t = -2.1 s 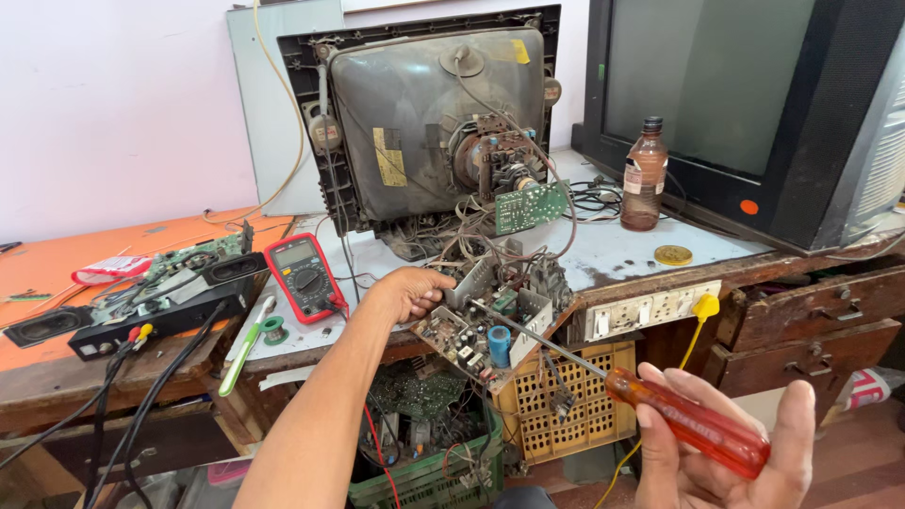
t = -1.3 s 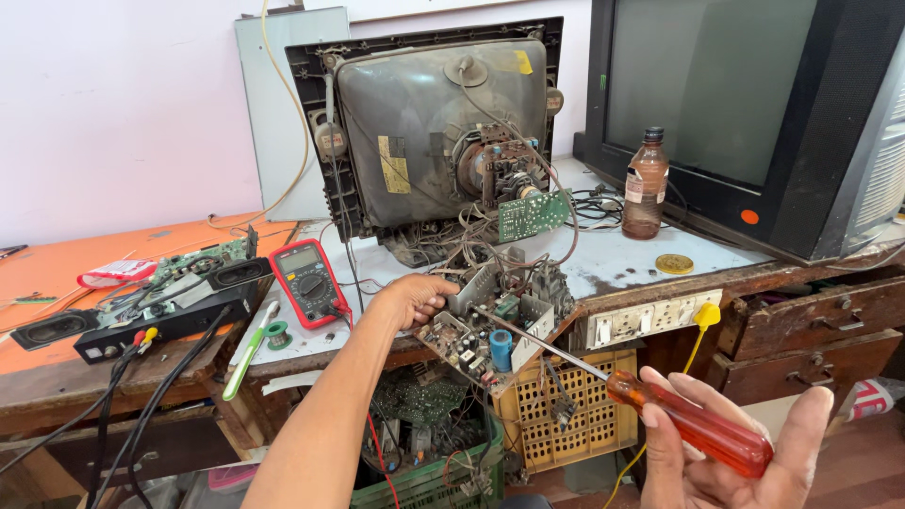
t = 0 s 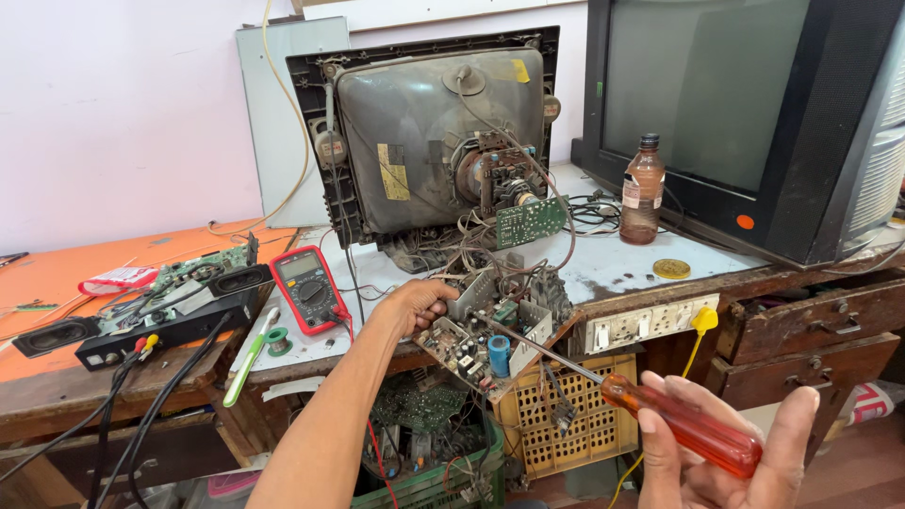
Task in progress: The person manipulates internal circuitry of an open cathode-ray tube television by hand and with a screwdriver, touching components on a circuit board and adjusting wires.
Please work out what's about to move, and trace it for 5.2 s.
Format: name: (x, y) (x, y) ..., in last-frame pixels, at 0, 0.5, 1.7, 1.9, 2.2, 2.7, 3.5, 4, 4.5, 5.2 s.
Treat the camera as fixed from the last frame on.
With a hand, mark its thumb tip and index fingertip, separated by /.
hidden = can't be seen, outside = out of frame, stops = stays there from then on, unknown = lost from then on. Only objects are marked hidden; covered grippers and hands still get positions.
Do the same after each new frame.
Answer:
right hand: (659, 412)/(813, 397) (658, 415)/(810, 395) (678, 422)/(805, 392) (679, 423)/(780, 384) (675, 422)/(783, 392) (670, 420)/(815, 416) (660, 422)/(793, 405) (661, 418)/(796, 404) (658, 423)/(785, 409) (662, 423)/(797, 408)

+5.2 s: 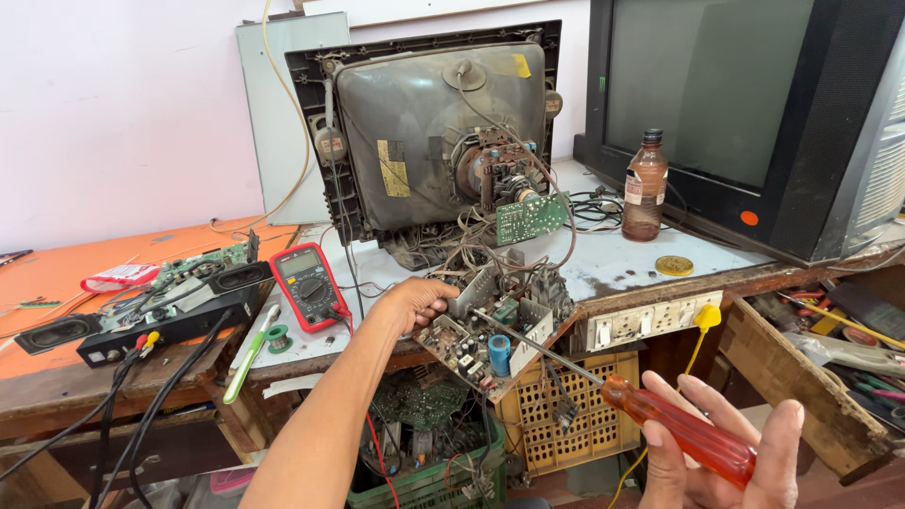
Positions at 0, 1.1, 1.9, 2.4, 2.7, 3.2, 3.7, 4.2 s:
right hand: (665, 422)/(803, 407) (663, 418)/(790, 397) (664, 421)/(783, 406) (659, 423)/(781, 403) (660, 419)/(775, 405) (660, 420)/(772, 406) (655, 423)/(762, 398) (661, 427)/(769, 400)

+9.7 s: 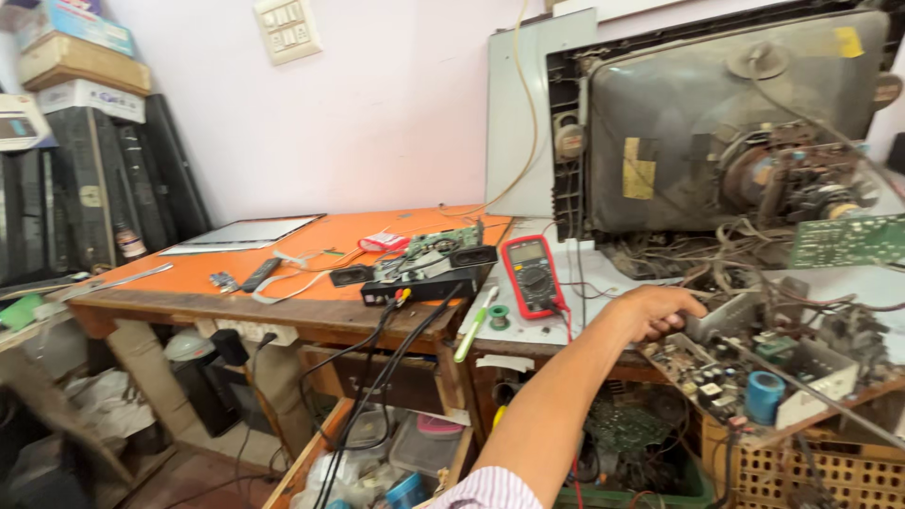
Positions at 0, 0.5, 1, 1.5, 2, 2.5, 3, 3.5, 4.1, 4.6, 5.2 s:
left hand: (702, 311)/(693, 314) (720, 313)/(707, 315) (730, 317)/(717, 320) (727, 320)/(715, 320) (720, 319)/(711, 324) stops

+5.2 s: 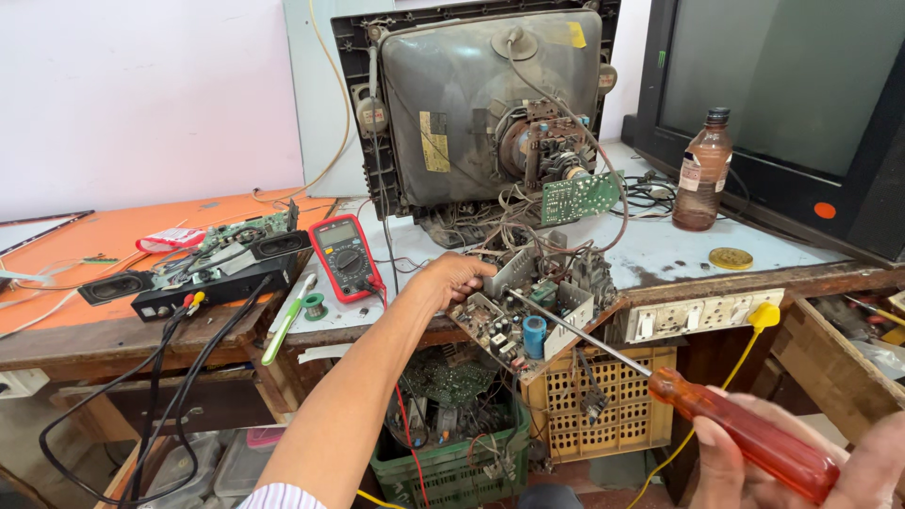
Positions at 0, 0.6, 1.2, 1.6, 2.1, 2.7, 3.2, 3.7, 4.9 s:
right hand: (713, 410)/(750, 398) (707, 406)/(755, 390) (716, 411)/(886, 415) (722, 410)/(888, 415) (722, 416)/(880, 417) (723, 416)/(883, 432) (721, 414)/(880, 429) (719, 416)/(873, 432) (715, 415)/(858, 429)

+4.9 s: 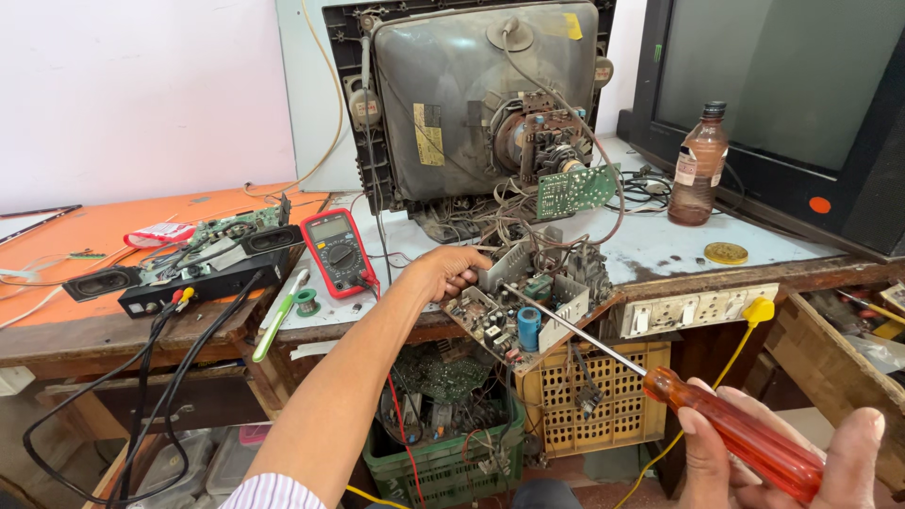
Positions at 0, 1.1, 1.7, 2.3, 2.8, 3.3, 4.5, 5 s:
right hand: (712, 410)/(857, 424) (707, 411)/(843, 420) (708, 413)/(844, 417) (714, 413)/(838, 388) (713, 413)/(855, 409) (704, 404)/(864, 407) (714, 386)/(839, 357) (720, 398)/(885, 381)

